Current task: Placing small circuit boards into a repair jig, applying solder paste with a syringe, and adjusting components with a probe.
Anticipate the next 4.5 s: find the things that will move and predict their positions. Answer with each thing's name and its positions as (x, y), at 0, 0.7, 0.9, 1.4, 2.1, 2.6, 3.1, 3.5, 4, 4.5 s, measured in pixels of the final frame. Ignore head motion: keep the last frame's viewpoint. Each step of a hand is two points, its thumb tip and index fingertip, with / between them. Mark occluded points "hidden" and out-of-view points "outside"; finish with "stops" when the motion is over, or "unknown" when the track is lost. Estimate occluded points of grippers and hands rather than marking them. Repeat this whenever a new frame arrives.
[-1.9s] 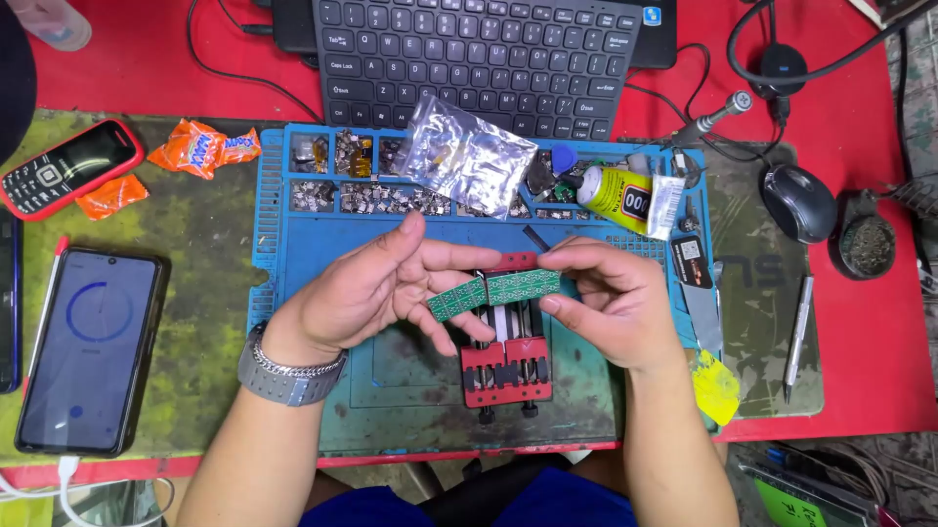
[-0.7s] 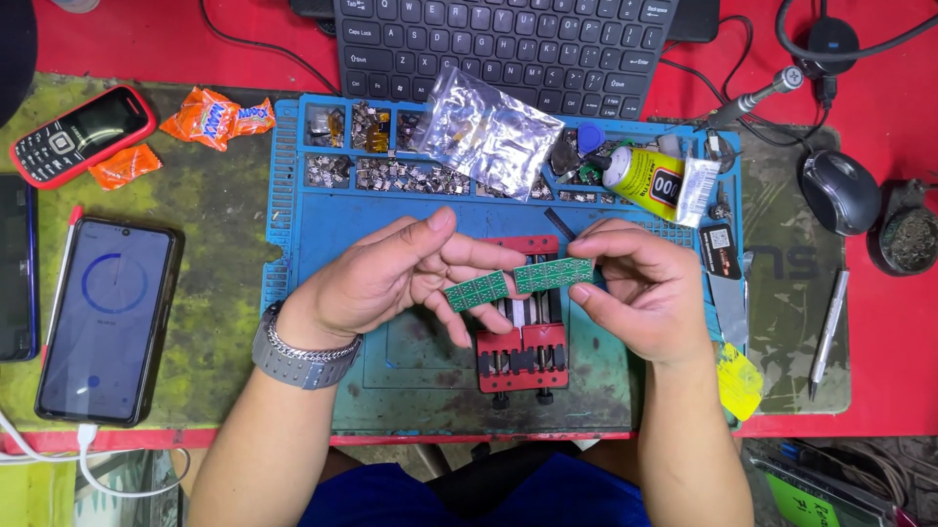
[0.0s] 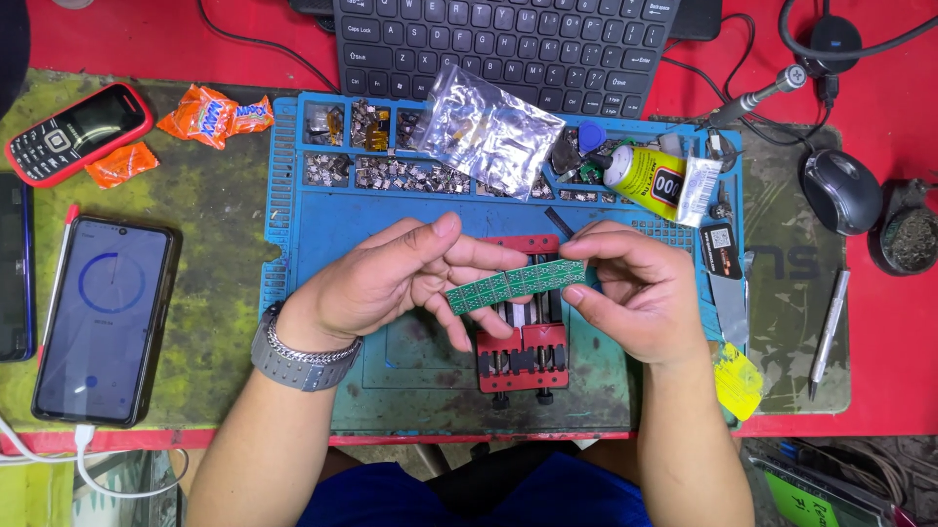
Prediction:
longer green circuit board: (547, 275) (462, 320) (432, 352) (539, 373) (551, 360) (533, 373) (540, 383) stops
shorter green circuit board: (476, 293) (392, 329) (385, 336) (403, 344) (396, 340) stops
left hand: (450, 225)/(525, 266) (384, 334)/(392, 327) (375, 342)/(375, 338) (395, 366)/(400, 341) (486, 443)/(454, 427) (478, 429)/(453, 429) (537, 432)/(507, 434) (523, 431)/(507, 427) (524, 440)/(500, 426) (526, 435)/(509, 427)
right hand: (567, 289)/(568, 251) (484, 330)/(471, 301) (453, 363)/(438, 335) (557, 394)/(556, 363) (568, 379)/(565, 347) (551, 396)/(549, 363) (562, 399)/(564, 379) stops

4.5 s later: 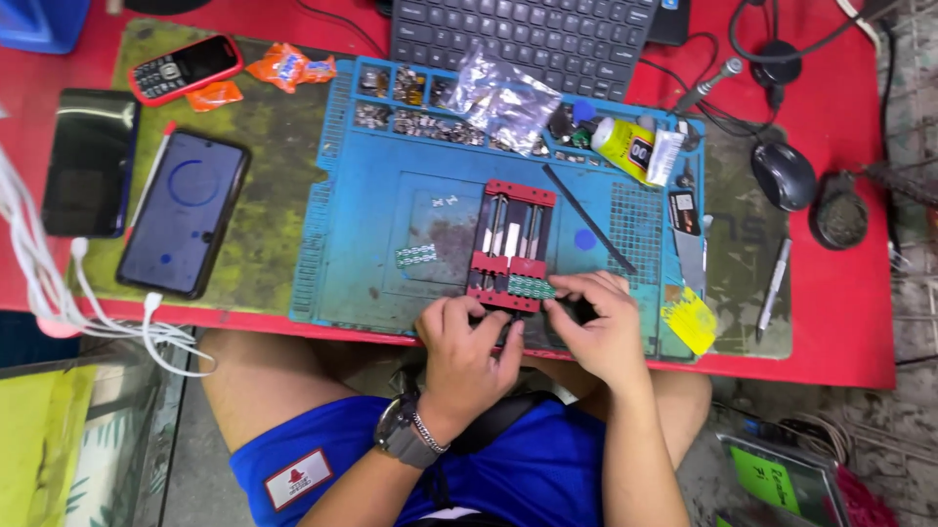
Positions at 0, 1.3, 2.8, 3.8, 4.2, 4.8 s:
left hand: (518, 326)/(504, 322) (536, 323)/(507, 317) (530, 322)/(512, 335) (534, 318)/(526, 278) (508, 329)/(533, 279) (517, 326)/(537, 279)
right hand: (546, 300)/(549, 281) (549, 300)/(550, 284) (547, 300)/(550, 284) (549, 296)/(548, 279) (565, 303)/(575, 270) (532, 338)/(539, 327)

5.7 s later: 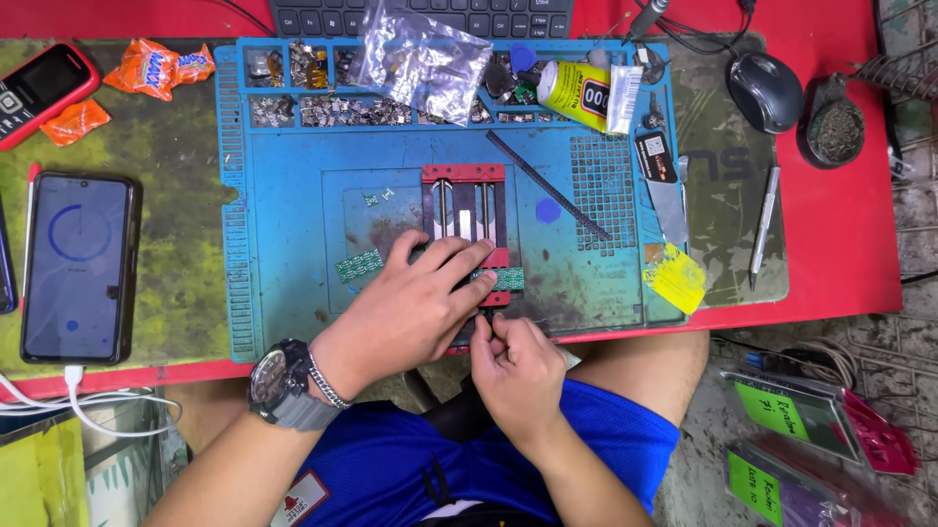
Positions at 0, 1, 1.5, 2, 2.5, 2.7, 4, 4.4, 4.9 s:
longer green circuit board: (503, 278) (513, 290) (521, 333) stops
shorter green circuit board: (359, 265) (359, 265) (359, 265) (359, 265) (359, 265) (359, 265) (354, 273) (459, 346) (464, 344)
red repair jig: (466, 234) (470, 245) (480, 289) stops
left hand: (472, 312)/(489, 276) (486, 326)/(502, 295) (506, 369)/(511, 337) (497, 365)/(505, 341) (496, 364)/(507, 339) (498, 364)/(508, 339) (338, 300)/(335, 275) (439, 366)/(440, 340) (443, 362)/(440, 353)
right hand: (483, 320)/(494, 343) (505, 343)/(490, 356) (516, 366)/(490, 379) (514, 366)/(504, 370) (515, 363)/(501, 377) (510, 361)/(499, 376) (468, 384)/(437, 374) (479, 376)/(450, 375) (478, 375)/(457, 378)

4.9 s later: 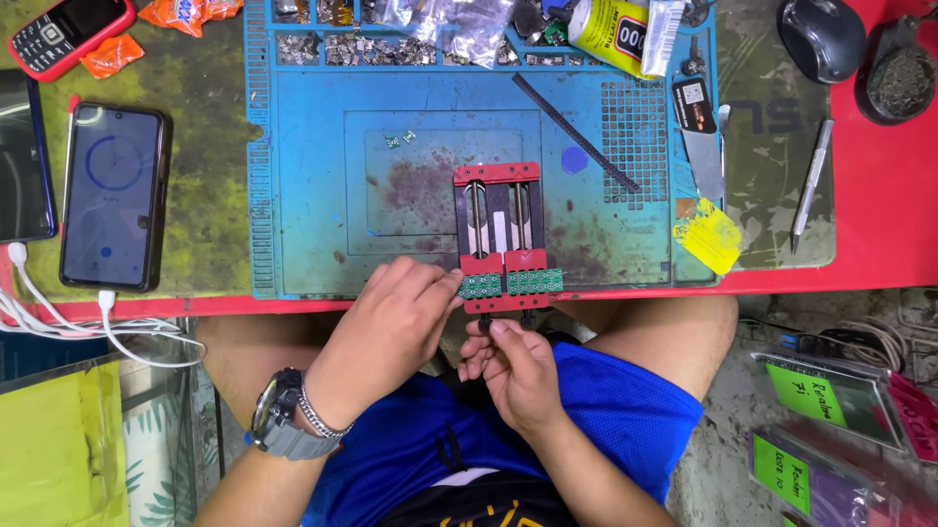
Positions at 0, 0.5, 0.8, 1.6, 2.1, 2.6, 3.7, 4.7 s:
longer green circuit board: (535, 281) (535, 281) (535, 281) (535, 281) (535, 281) (535, 281) (535, 281) (505, 209)
shorter green circuit board: (479, 285) (482, 285) (481, 286) (482, 285) (482, 285) (482, 284) (478, 287) (443, 208)
red repair jig: (501, 237) (502, 238) (501, 237) (501, 238) (502, 237) (502, 236) (501, 239) (470, 162)
left hand: (456, 300)/(454, 293) (459, 297)/(455, 292) (458, 298)/(456, 293) (456, 301)/(456, 294) (455, 302)/(457, 295) (457, 300)/(453, 302) (476, 321)/(472, 261) (434, 248)/(436, 179)
right hand: (493, 326)/(472, 328) (492, 329)/(474, 325) (483, 331)/(478, 323) (489, 324)/(475, 327) (484, 325)/(474, 325) (492, 319)/(468, 333) (487, 323)/(467, 344) (521, 235)/(536, 192)

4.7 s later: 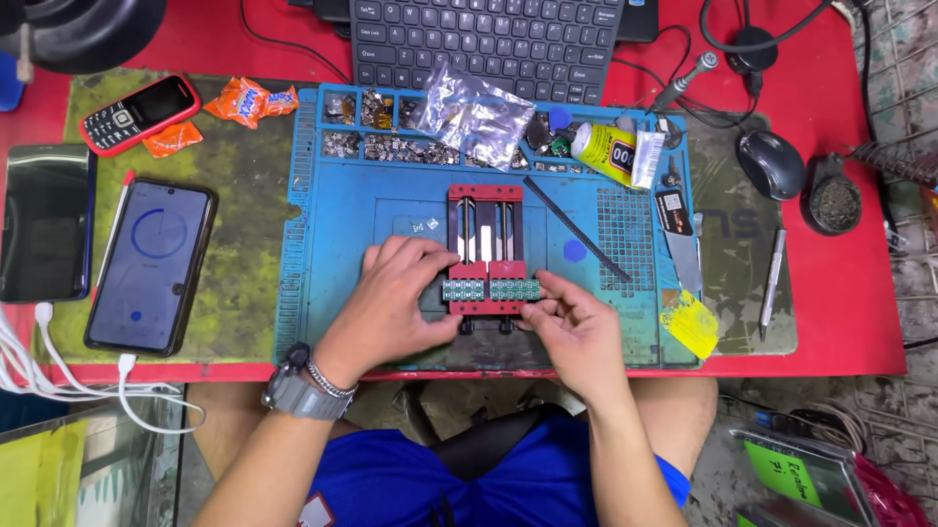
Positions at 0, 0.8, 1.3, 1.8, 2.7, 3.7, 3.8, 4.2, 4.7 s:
long black strip: (576, 228) (576, 228) (572, 222) (571, 258) (495, 306) (442, 290) (440, 292) (435, 299) (435, 299)
left hand: (451, 324)/(458, 264) (457, 317)/(459, 259) (442, 313)/(446, 278) (446, 318)/(454, 300) (463, 357)/(475, 356) (491, 311)/(492, 280) (475, 295)/(474, 260) outside outside
right hand: (528, 315)/(542, 277) (534, 283)/(537, 270) (604, 261)/(609, 255) (593, 311)/(586, 320) (550, 338)/(554, 332) (580, 303)/(581, 298) (583, 304)/(582, 301) (579, 311)/(578, 307) (538, 327)/(533, 319)

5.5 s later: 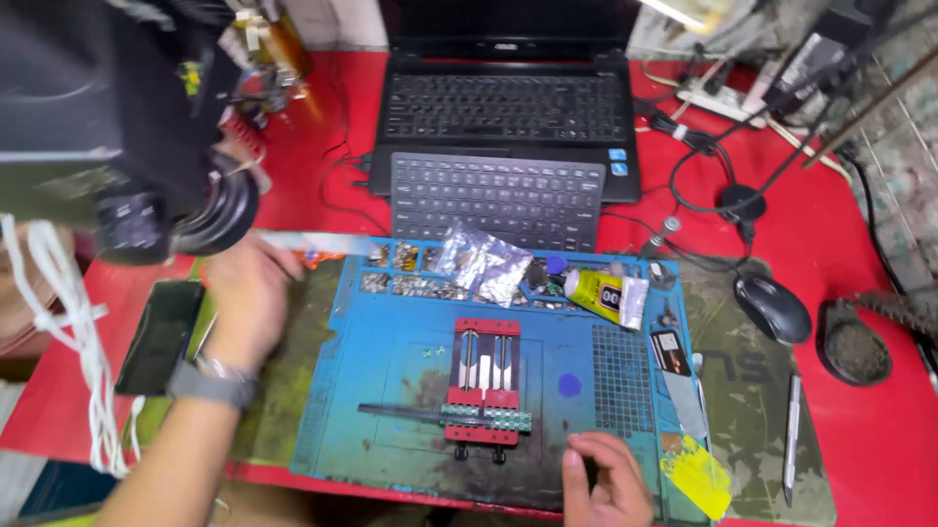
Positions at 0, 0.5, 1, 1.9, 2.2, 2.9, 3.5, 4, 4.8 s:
metal tweezers: (311, 244) (421, 423) (379, 367) stops
solder paste syringe: hidden hidden hidden hidden (430, 466) outside outside outside outside
translucent needle cap: hidden hidden hidden hidden (451, 402) outside (455, 472) outside outside
left hand: (266, 264)/(296, 276) (330, 463)/(343, 447) (191, 383)/(196, 370) (105, 219)/(95, 247) outside (495, 524)/outside (433, 450)/(451, 451) (455, 519)/outside outside
right hand: (569, 449)/(568, 441) (456, 448)/(446, 434) (411, 345)/(387, 332) (571, 435)/(563, 428) (471, 515)/(479, 455) outside outside outside outside

